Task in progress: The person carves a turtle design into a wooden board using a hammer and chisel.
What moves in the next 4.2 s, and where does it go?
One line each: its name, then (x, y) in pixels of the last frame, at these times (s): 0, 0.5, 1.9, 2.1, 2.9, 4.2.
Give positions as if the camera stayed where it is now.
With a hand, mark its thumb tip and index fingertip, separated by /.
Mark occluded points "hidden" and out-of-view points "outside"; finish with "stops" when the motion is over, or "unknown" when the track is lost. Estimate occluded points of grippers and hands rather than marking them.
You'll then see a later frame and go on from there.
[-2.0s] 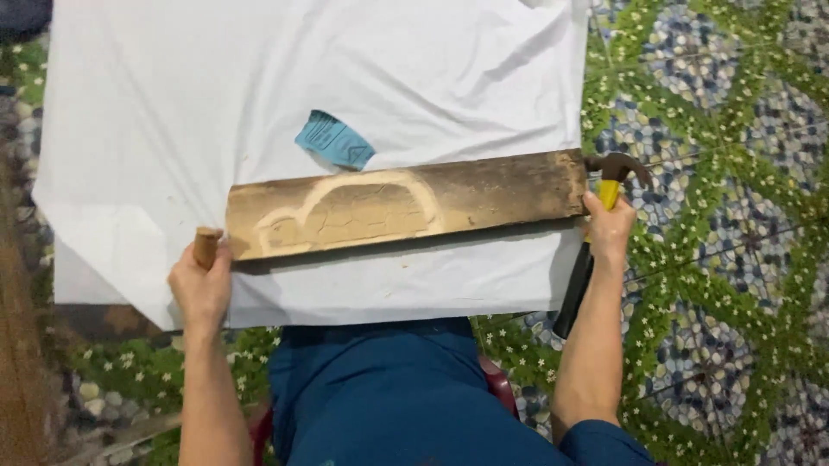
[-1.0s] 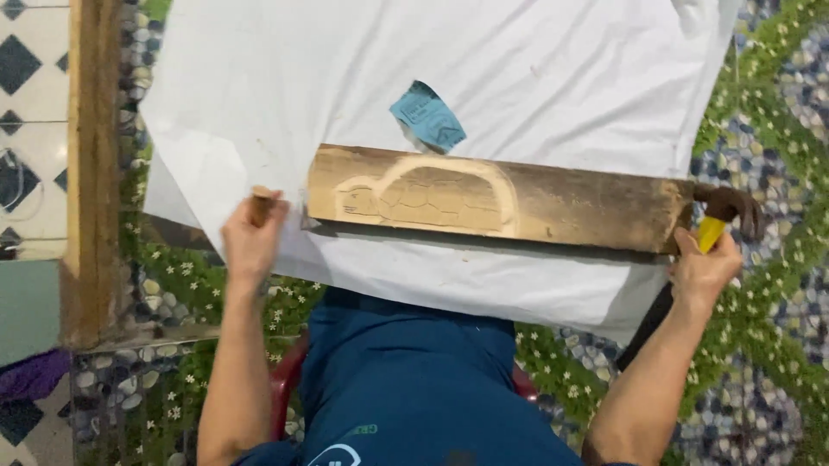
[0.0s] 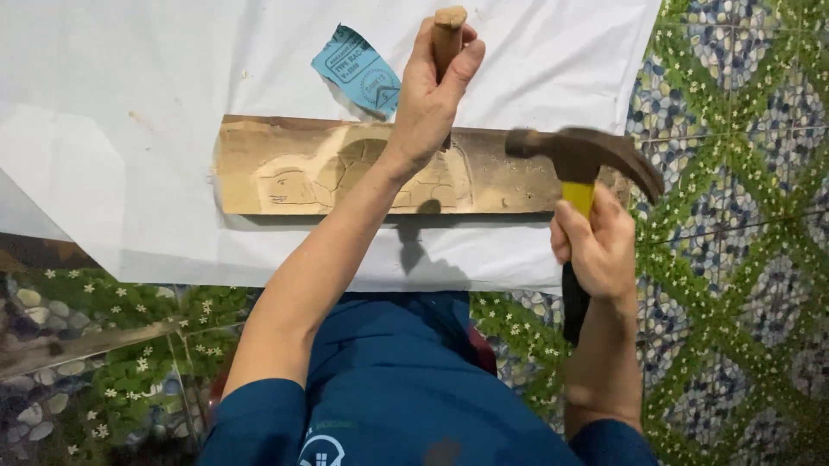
claw hammer with yellow and black handle: (576, 217) (550, 51) (489, 59) (491, 59) (475, 58) (467, 66)
wooden-handled chisel: (447, 71) (436, 84) (409, 97) (411, 97) (409, 94) (399, 91)
left hand: (477, 52)/(475, 38) (465, 83)/(450, 54) (424, 82)/(406, 60) (425, 85)/(409, 63) (423, 82)/(409, 62) (417, 89)/(414, 65)
right hand: (565, 204)/(558, 198) (518, 58)/(516, 22) (457, 62)/(464, 34) (456, 58)/(453, 23) (437, 54)/(429, 1) (426, 67)/(422, 37)

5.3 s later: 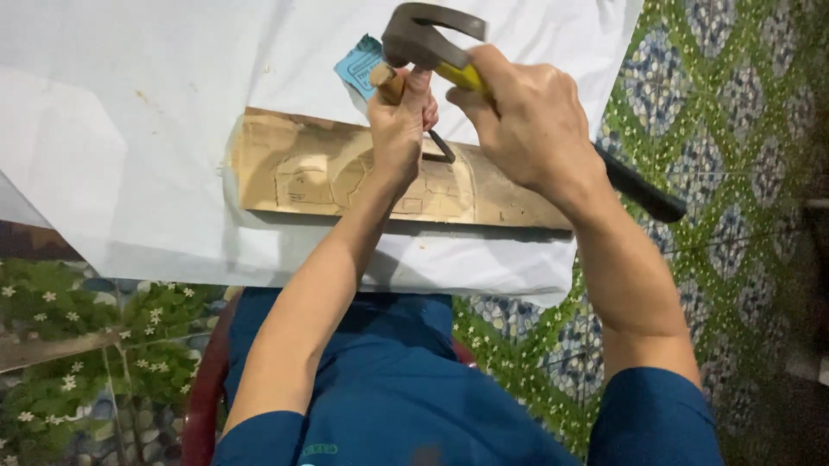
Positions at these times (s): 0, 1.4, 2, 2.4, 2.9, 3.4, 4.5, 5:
claw hammer with yellow and black handle: (490, 93) (483, 87) (475, 85) (542, 124) (617, 276) (618, 284) (582, 272) (605, 272)
wooden-handled chisel: (412, 111) (409, 111) (406, 108) (408, 89) (529, 175) (517, 181) (507, 185) (506, 191)
left hand: (424, 73)/(422, 84) (415, 73)/(409, 79) (413, 62)/(405, 77) (417, 51)/(408, 44) (580, 207)/(576, 178) (543, 202)/(543, 188) (534, 207)/(537, 192) (533, 205)/(530, 199)
right hand: (461, 90)/(470, 65) (458, 89)/(468, 66) (448, 86)/(448, 41) (513, 123)/(518, 107) (615, 265)/(614, 253) (615, 264)/(614, 261) (585, 260)/(574, 251) (605, 258)/(598, 256)

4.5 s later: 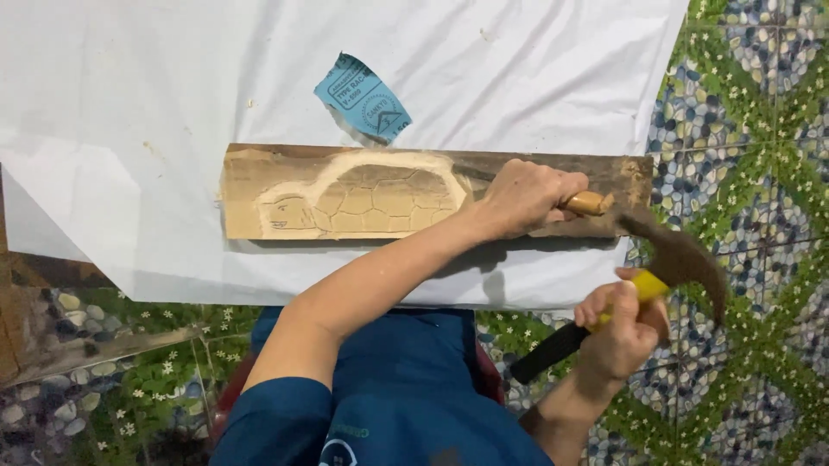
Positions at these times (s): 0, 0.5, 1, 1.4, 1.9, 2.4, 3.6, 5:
claw hammer with yellow and black handle: (628, 298) (642, 310) (606, 300) (609, 300) (634, 304) (601, 298) (607, 295) (617, 271)
wooden-handled chisel: (535, 189) (536, 196) (529, 192) (527, 194) (528, 195) (523, 194) (519, 182) (511, 174)
left hand: (572, 214)/(572, 197) (572, 211)/(564, 205) (560, 216)/(555, 202) (567, 221)/(562, 206) (569, 222)/(565, 210) (557, 222)/(551, 211) (555, 205)/(548, 192) (553, 196)/(549, 187)
right hand: (634, 283)/(622, 271) (644, 291)/(636, 288) (611, 281)/(601, 274) (614, 283)/(600, 276) (641, 284)/(609, 294) (608, 280)/(596, 274) (614, 276)/(601, 267) (623, 249)/(609, 242)

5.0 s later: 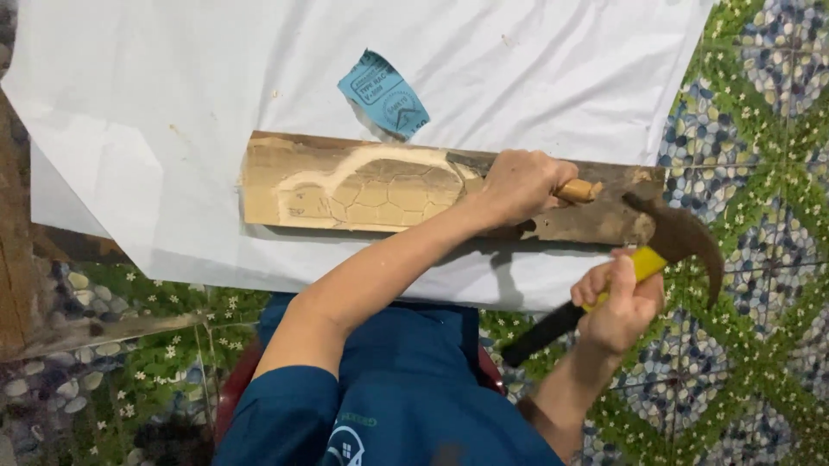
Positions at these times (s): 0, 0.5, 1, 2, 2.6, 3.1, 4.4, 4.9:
claw hammer with yellow and black handle: (626, 277) (622, 275) (623, 271) (623, 265) (602, 266) (621, 255) (609, 271) (631, 282)
wooden-handled chisel: (525, 176) (525, 178) (516, 171) (516, 169) (506, 166) (509, 165) (518, 169) (533, 177)
left hand: (565, 200)/(562, 191) (566, 199)/(561, 192) (556, 191)/(552, 185) (554, 193)/(554, 183) (545, 178)/(538, 180) (549, 184)/(542, 176) (560, 190)/(551, 187) (572, 202)/(567, 195)
right hand: (633, 256)/(619, 248) (626, 259)/(616, 255) (627, 255)/(617, 249) (628, 246)/(617, 245) (603, 246)/(591, 240) (625, 234)/(609, 248) (611, 256)/(598, 250) (631, 265)/(621, 257)

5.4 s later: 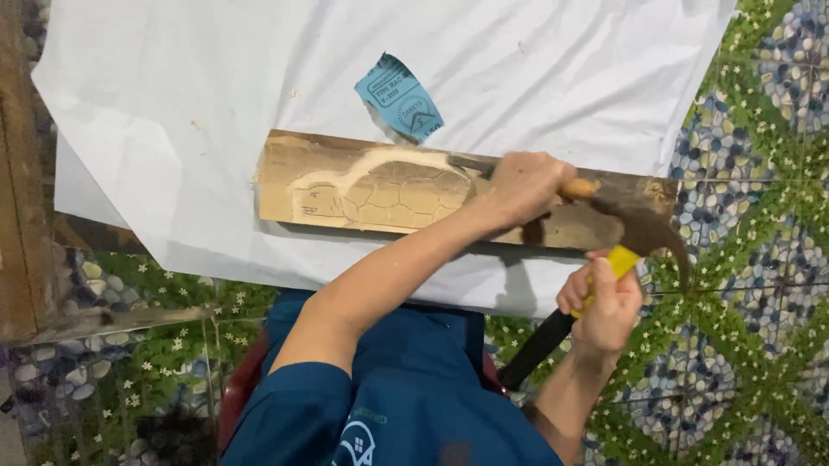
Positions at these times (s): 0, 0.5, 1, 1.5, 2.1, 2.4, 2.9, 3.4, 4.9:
claw hammer with yellow and black handle: (606, 276) (609, 267) (639, 273) (589, 268) (609, 253) (640, 271) (605, 257) (622, 255) (438, 144)
wooden-handled chisel: (522, 175) (517, 169) (525, 173) (507, 161) (511, 166) (521, 170) (508, 162) (521, 166) (353, 142)
left hand: (561, 195)/(556, 195) (557, 181)/(552, 183) (566, 193)/(561, 180) (546, 178)/(537, 178) (550, 189)/(541, 184) (565, 188)/(558, 186) (553, 178)/(539, 177) (562, 185)/(552, 179) (363, 135)/(350, 124)
right hand: (606, 259)/(593, 255) (610, 253)/(602, 250) (642, 256)/(630, 252) (586, 250)/(574, 246) (609, 235)/(597, 235) (640, 257)/(631, 250) (601, 239)/(592, 237) (622, 240)/(610, 236) (408, 154)/(410, 132)

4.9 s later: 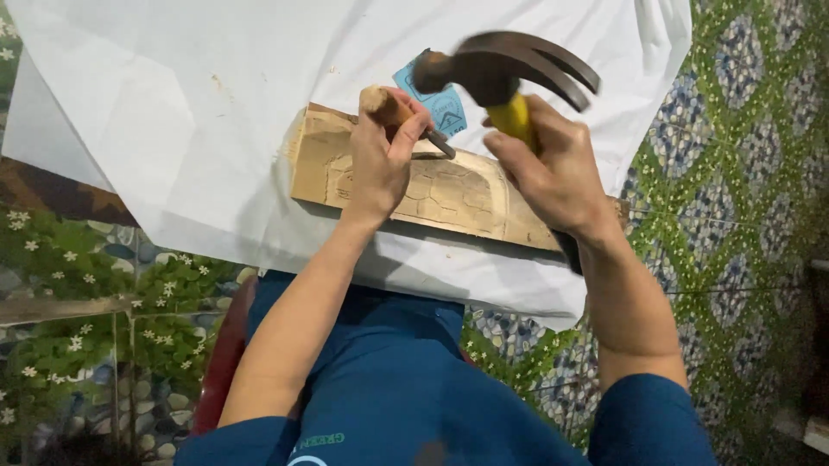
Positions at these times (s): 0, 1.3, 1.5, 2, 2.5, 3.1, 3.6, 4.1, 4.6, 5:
claw hammer with yellow and black handle: (521, 137) (469, 109) (461, 118) (470, 117) (463, 120) (494, 125) (484, 129) (498, 119) (496, 138) (484, 124)
wooden-handled chisel: (408, 123) (407, 130) (409, 129) (415, 136) (412, 134) (432, 140) (419, 129) (427, 136) (430, 135) (414, 124)
left hand: (422, 119)/(410, 105) (416, 124)/(407, 112) (424, 121)/(416, 113) (422, 126)/(415, 117) (421, 129)/(412, 115) (442, 135)/(434, 123) (428, 126)/(418, 111) (435, 124)/(425, 119) (443, 130)/(432, 119) (423, 119)/(415, 111)
right hand: (490, 142)/(487, 123) (438, 114)/(433, 87) (442, 126)/(442, 118) (447, 129)/(441, 102) (435, 129)/(438, 115) (466, 131)/(473, 119) (457, 133)/(453, 103) (469, 125)/(472, 100) (468, 137)/(478, 123) (453, 129)/(457, 106)

